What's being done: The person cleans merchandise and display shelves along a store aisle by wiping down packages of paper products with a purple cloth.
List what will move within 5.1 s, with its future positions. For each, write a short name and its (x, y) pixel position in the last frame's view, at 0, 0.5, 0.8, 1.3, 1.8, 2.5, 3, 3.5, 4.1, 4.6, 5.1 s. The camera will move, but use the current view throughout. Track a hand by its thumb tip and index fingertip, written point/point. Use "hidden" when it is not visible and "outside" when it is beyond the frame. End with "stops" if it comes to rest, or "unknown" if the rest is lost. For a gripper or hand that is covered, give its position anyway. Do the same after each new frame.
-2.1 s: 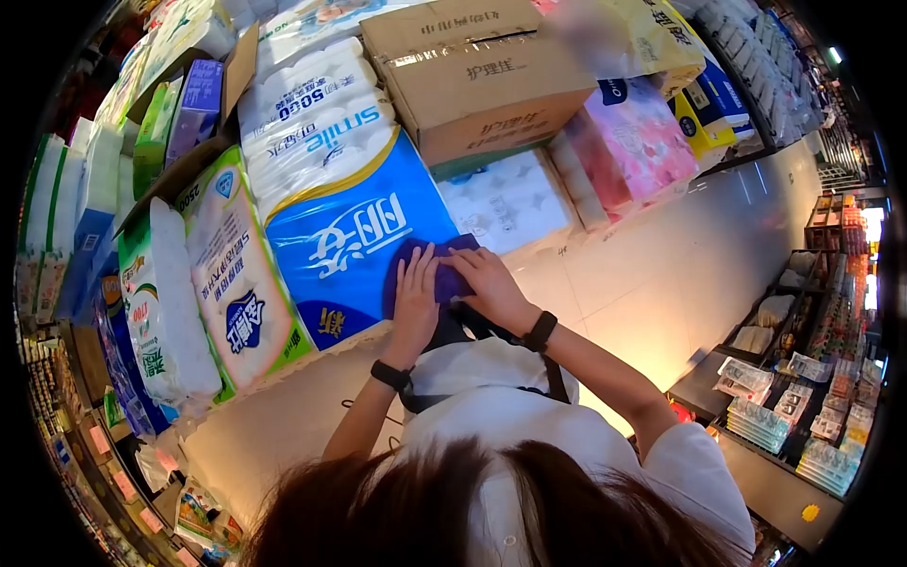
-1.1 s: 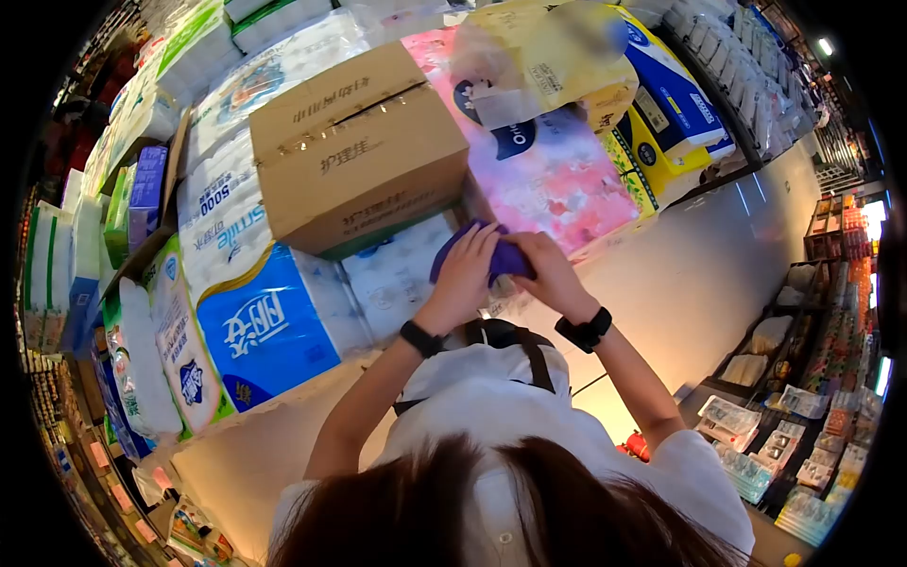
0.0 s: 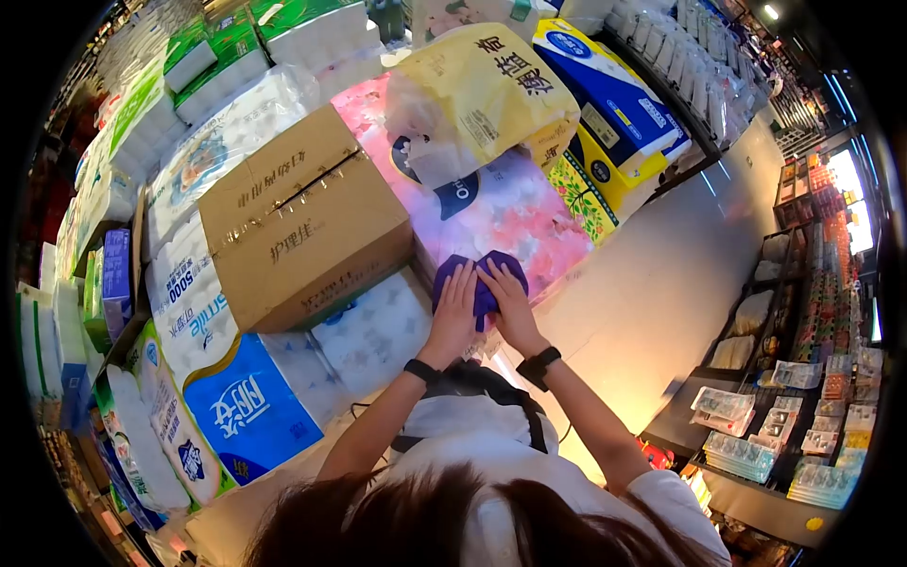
purple cloth: (480, 285) (459, 243) (454, 210) (470, 215) (553, 235) (519, 185) (555, 242) (479, 282) (503, 288) (594, 237) (660, 206)
left hand: (473, 310)/(474, 269) (456, 265)/(450, 226) (459, 225)/(442, 189) (481, 236)/(464, 201) (564, 259)/(552, 218) (532, 209)/(518, 172) (562, 267)/(555, 227) (483, 314)/(462, 284) (510, 316)/(497, 281) (602, 252)/(605, 224) (657, 211)/(662, 192)
right hand: (496, 308)/(480, 268) (482, 258)/(452, 222) (481, 211)/(450, 185) (491, 220)/(462, 197) (576, 246)/(555, 215) (544, 198)/(525, 169) (572, 261)/(559, 223) (497, 298)/(466, 271) (524, 304)/(504, 280) (617, 244)/(606, 223) (668, 208)/(661, 195)

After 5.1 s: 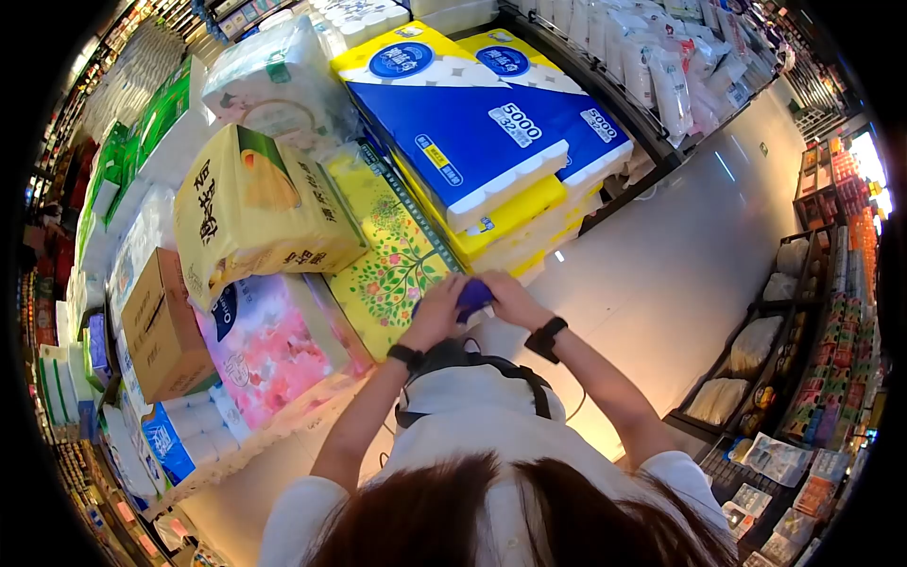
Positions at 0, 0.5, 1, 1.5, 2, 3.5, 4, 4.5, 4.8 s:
purple cloth: (465, 298) (472, 183) (462, 164) (444, 133) (427, 108) (513, 132) (526, 134) (485, 96) (471, 83)
left hand: (459, 307)/(467, 277) (465, 211)/(461, 175) (471, 185)/(455, 149) (455, 151)/(438, 119) (435, 124)/(419, 96) (523, 149)/(509, 114) (535, 155)/(520, 117) (499, 113)/(475, 86) (483, 97)/(459, 73)
right hand: (490, 296)/(471, 279) (493, 194)/(468, 172) (492, 167)/(460, 146) (474, 137)/(439, 117) (452, 114)/(419, 94) (538, 141)/(514, 114) (551, 144)/(523, 116) (507, 103)/(479, 84) (490, 89)/(462, 70)

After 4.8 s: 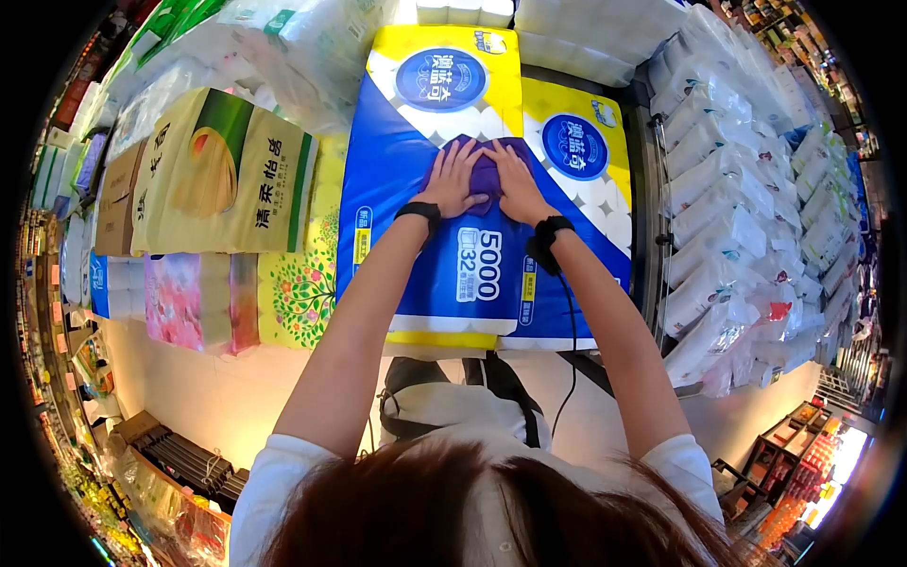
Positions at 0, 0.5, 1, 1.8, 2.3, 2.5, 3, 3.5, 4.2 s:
purple cloth: (483, 172) (483, 145) (477, 163) (430, 243) (402, 325) (411, 341) (470, 340) (555, 322) (559, 277)
right hand: (502, 193)/(484, 150) (500, 167)/(487, 123) (499, 180)/(482, 138) (449, 263)/(433, 220) (428, 344)/(409, 315) (435, 360)/(418, 334) (491, 365)/(482, 340) (575, 340)/(570, 316) (579, 292)/(564, 260)

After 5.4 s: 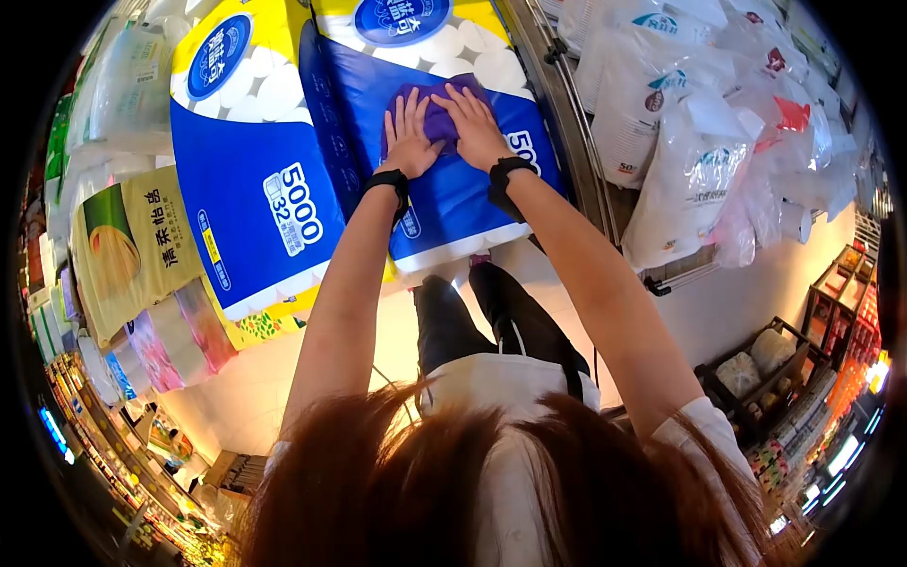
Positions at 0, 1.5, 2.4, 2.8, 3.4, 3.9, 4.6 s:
purple cloth: (438, 119) (492, 123) (471, 70) (458, 115) (436, 235) (392, 297) (240, 302)
left hand: (446, 143)/(426, 96) (488, 157)/(482, 104) (470, 103)/(463, 54) (463, 145)/(446, 97) (434, 265)/(426, 227) (383, 318)/(377, 284) (249, 328)/(222, 304)
right hand: (458, 135)/(435, 98) (496, 144)/(486, 98) (474, 93)/(466, 47) (471, 130)/(452, 92) (465, 249)/(429, 220) (432, 302)/(385, 284) (270, 302)/(231, 291)

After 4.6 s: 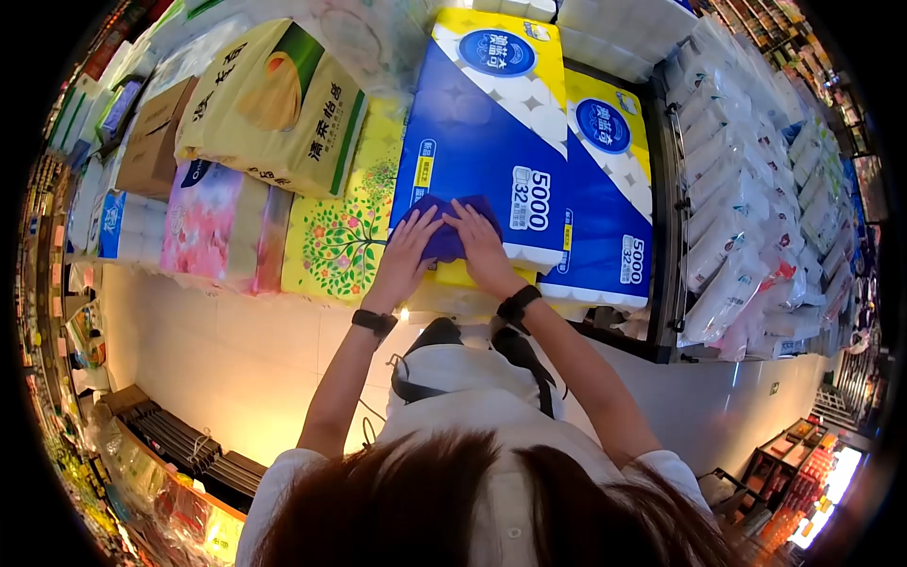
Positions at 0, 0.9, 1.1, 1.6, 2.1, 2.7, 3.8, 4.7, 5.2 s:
purple cloth: (448, 230) (477, 221) (503, 243) (520, 195) (531, 162) (542, 233) (666, 361) (664, 355) (694, 363)
left hand: (432, 257)/(441, 218) (469, 242)/(481, 203) (493, 264)/(510, 226) (511, 214)/(527, 178) (522, 180)/(534, 146) (535, 252)/(555, 227) (795, 528)/(787, 533) (813, 486)/(795, 501) (801, 505)/(787, 516)
right hand: (468, 249)/(447, 216) (497, 242)/(486, 205) (523, 267)/(515, 229) (535, 217)/(530, 179) (543, 183)/(537, 149) (553, 258)/(558, 230) (664, 373)/(670, 358) (664, 377)/(671, 357) (700, 385)/(709, 366)

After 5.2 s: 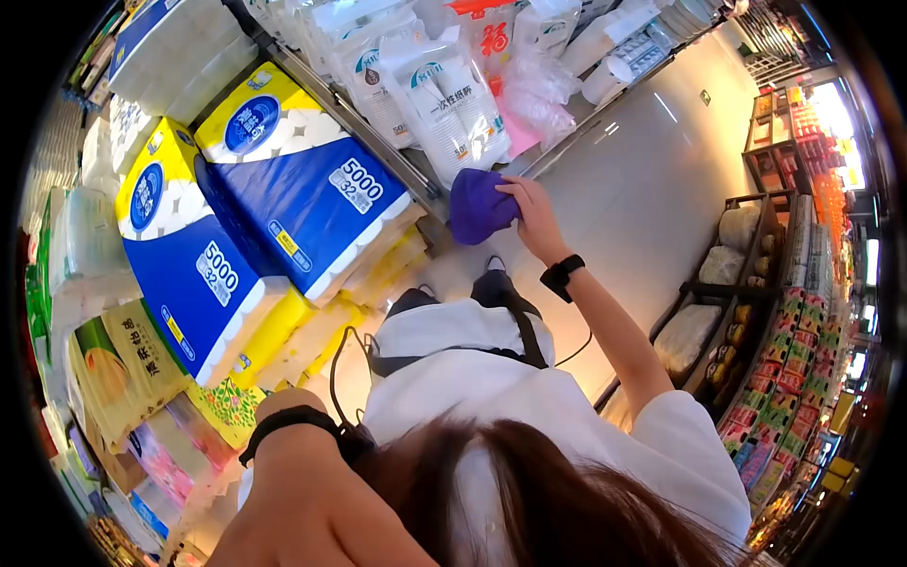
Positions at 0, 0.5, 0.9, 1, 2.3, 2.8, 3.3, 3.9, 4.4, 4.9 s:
purple cloth: (482, 206) (538, 175) (571, 143) (577, 139) (564, 152) (596, 130) (606, 123) (608, 124) (624, 113) (605, 117)
crumpled clear plastic bag: (539, 89) (539, 89) (539, 89) (539, 89) (539, 89) (539, 89) (539, 89) (535, 97) (582, 71) (582, 71)
white paper cup: (607, 79) (607, 79) (607, 79) (607, 79) (607, 79) (607, 79) (607, 79) (607, 79) (607, 79) (567, 75)
left hand: outside (541, 190)/(538, 162) (561, 170)/(556, 141) (563, 158)/(559, 135) (543, 179)/(540, 154) (577, 147)/(567, 127) (608, 125)/(607, 109) (542, 130)/(543, 113) (598, 101)/(600, 88) (604, 77)/(595, 58)
right hand: (525, 211)/(502, 188) (557, 181)/(539, 166) (593, 145)/(580, 129) (597, 140)/(584, 123) (588, 164)/(571, 141) (616, 133)/(603, 114) (621, 132)/(607, 111) (628, 134)/(618, 114) (642, 115)/(634, 95) (610, 115)/(601, 94)

